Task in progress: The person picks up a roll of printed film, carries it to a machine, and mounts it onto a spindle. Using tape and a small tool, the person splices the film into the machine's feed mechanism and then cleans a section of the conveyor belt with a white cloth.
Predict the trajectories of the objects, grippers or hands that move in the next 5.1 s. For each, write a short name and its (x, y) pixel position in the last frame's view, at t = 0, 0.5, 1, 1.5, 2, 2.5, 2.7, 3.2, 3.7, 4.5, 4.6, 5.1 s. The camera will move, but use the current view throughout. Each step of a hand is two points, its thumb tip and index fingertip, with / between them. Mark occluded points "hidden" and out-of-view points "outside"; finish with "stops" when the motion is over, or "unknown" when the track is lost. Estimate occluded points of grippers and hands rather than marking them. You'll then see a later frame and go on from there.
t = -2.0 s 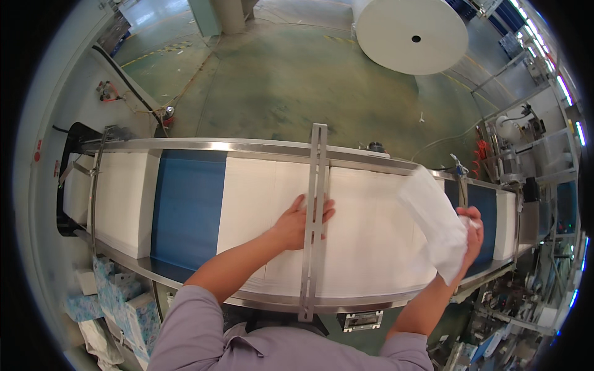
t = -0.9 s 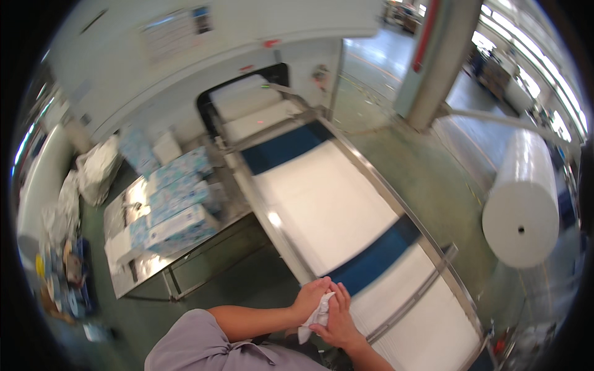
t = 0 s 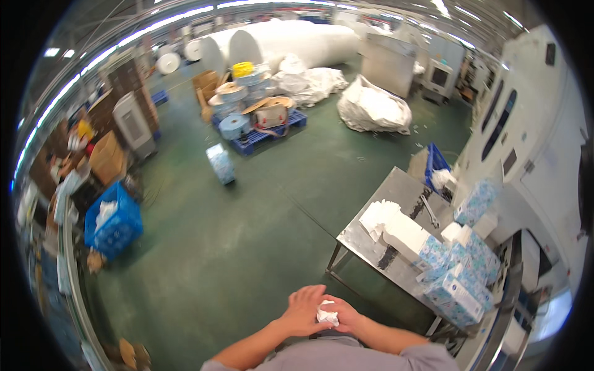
white tissue sheet: (327, 314) (268, 223) (323, 208) (332, 197) (355, 146) (381, 135) (402, 138) (392, 82) hidden hidden hidden hidden
left hand: (329, 321)/(321, 287) (216, 288)/(213, 288) (221, 207)/(219, 209) (267, 159)/(266, 161) (278, 143)/(275, 145) (326, 112)/(324, 114) (347, 108)/(345, 110) (361, 110)/(359, 111) (392, 108)/(389, 108) (415, 103)/(413, 104) (417, 103)/(416, 104) (432, 100)/(431, 101)
right hand: (321, 303)/(315, 301) (255, 211)/(261, 222) (326, 198)/(324, 202) (335, 201)/(337, 205) (355, 149)/(356, 150) (388, 154)/(386, 155) (408, 159)/(407, 159) (393, 99)/(395, 100) (426, 147)/(427, 150) (453, 122)/(454, 124) (453, 118)/(454, 121) (451, 127)/(451, 129)

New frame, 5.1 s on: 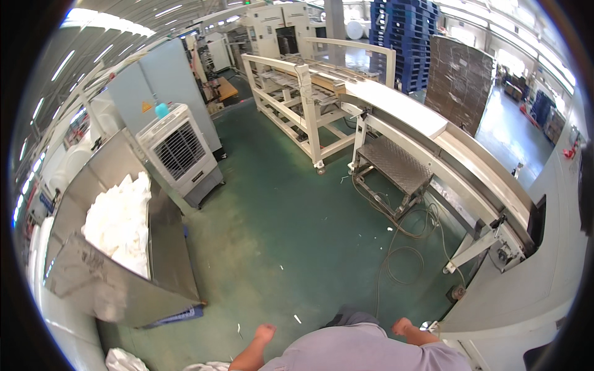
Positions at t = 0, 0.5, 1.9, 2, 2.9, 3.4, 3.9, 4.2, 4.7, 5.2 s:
left hand: (275, 327)/(275, 330) (259, 299)/(257, 301) (198, 222)/(199, 226) (198, 222)/(198, 227) (187, 195)/(187, 199) (186, 193)/(186, 196) (194, 190)/(194, 194) (191, 196)/(191, 200) (195, 187)/(195, 190) (195, 189)/(195, 194)
right hand: (391, 333)/(394, 332) (341, 245)/(345, 246) (240, 175)/(243, 176) (238, 173)/(241, 173) (243, 177)/(245, 178) (238, 179)/(241, 181) (254, 186)/(257, 187) (242, 179)/(245, 181) (250, 184)/(253, 185) (251, 179)/(255, 180)

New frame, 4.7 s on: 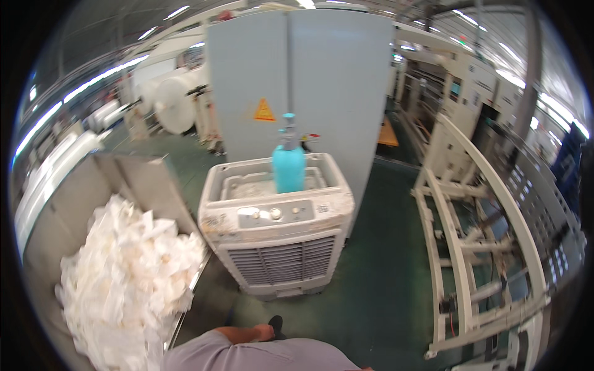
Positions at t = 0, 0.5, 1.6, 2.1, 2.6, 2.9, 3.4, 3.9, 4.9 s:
left hand: (274, 338)/(271, 336) (272, 339)/(267, 339) (271, 344)/(268, 342) (269, 342)/(266, 342) (270, 341)/(267, 340) (271, 341)/(267, 341) (270, 343)/(267, 342) (267, 345)/(265, 344) (253, 345)/(251, 347)
right hand: outside/(354, 370) (359, 368)/(362, 368) outside outside/(357, 370) outside outside/(355, 370) outside/(354, 370) outside/(354, 368) (350, 350)/(349, 349)

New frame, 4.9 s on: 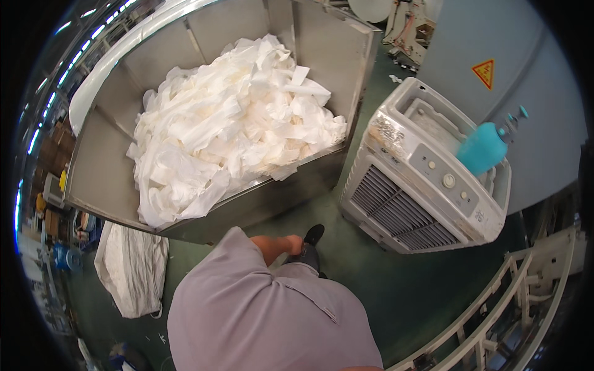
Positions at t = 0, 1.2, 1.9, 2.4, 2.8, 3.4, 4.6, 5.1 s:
long white tissue paper strip: hidden (312, 101) (348, 190) (374, 233) (376, 236) (389, 270) (419, 291) (393, 282)
left hand: (303, 251)/(299, 249) (326, 118)/(322, 114) (351, 244)/(359, 238) (364, 228)/(372, 215) (359, 172)/(374, 164) (385, 235)/(377, 239) (241, 114)/(228, 104) (395, 248)/(401, 231)
right hand: (354, 319)/(355, 317) (346, 299)/(348, 298) (353, 226)/(351, 225) (380, 263)/(378, 259) (404, 290)/(404, 285) (394, 277)/(412, 262) (408, 274)/(410, 273) (374, 257)/(371, 247)

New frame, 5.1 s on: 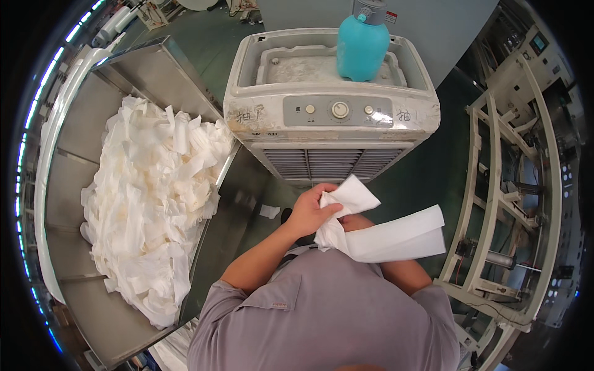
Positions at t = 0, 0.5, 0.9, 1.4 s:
long white tissue paper strip: (362, 237) (357, 244) (366, 225) (361, 228)
left hand: (338, 208)/(334, 187) (330, 206)/(323, 187) (354, 232)/(359, 216) (356, 212)/(356, 215)
right hand: (327, 227)/(320, 218) (355, 241)/(349, 233) (366, 205)/(362, 205) (372, 207)/(361, 205)

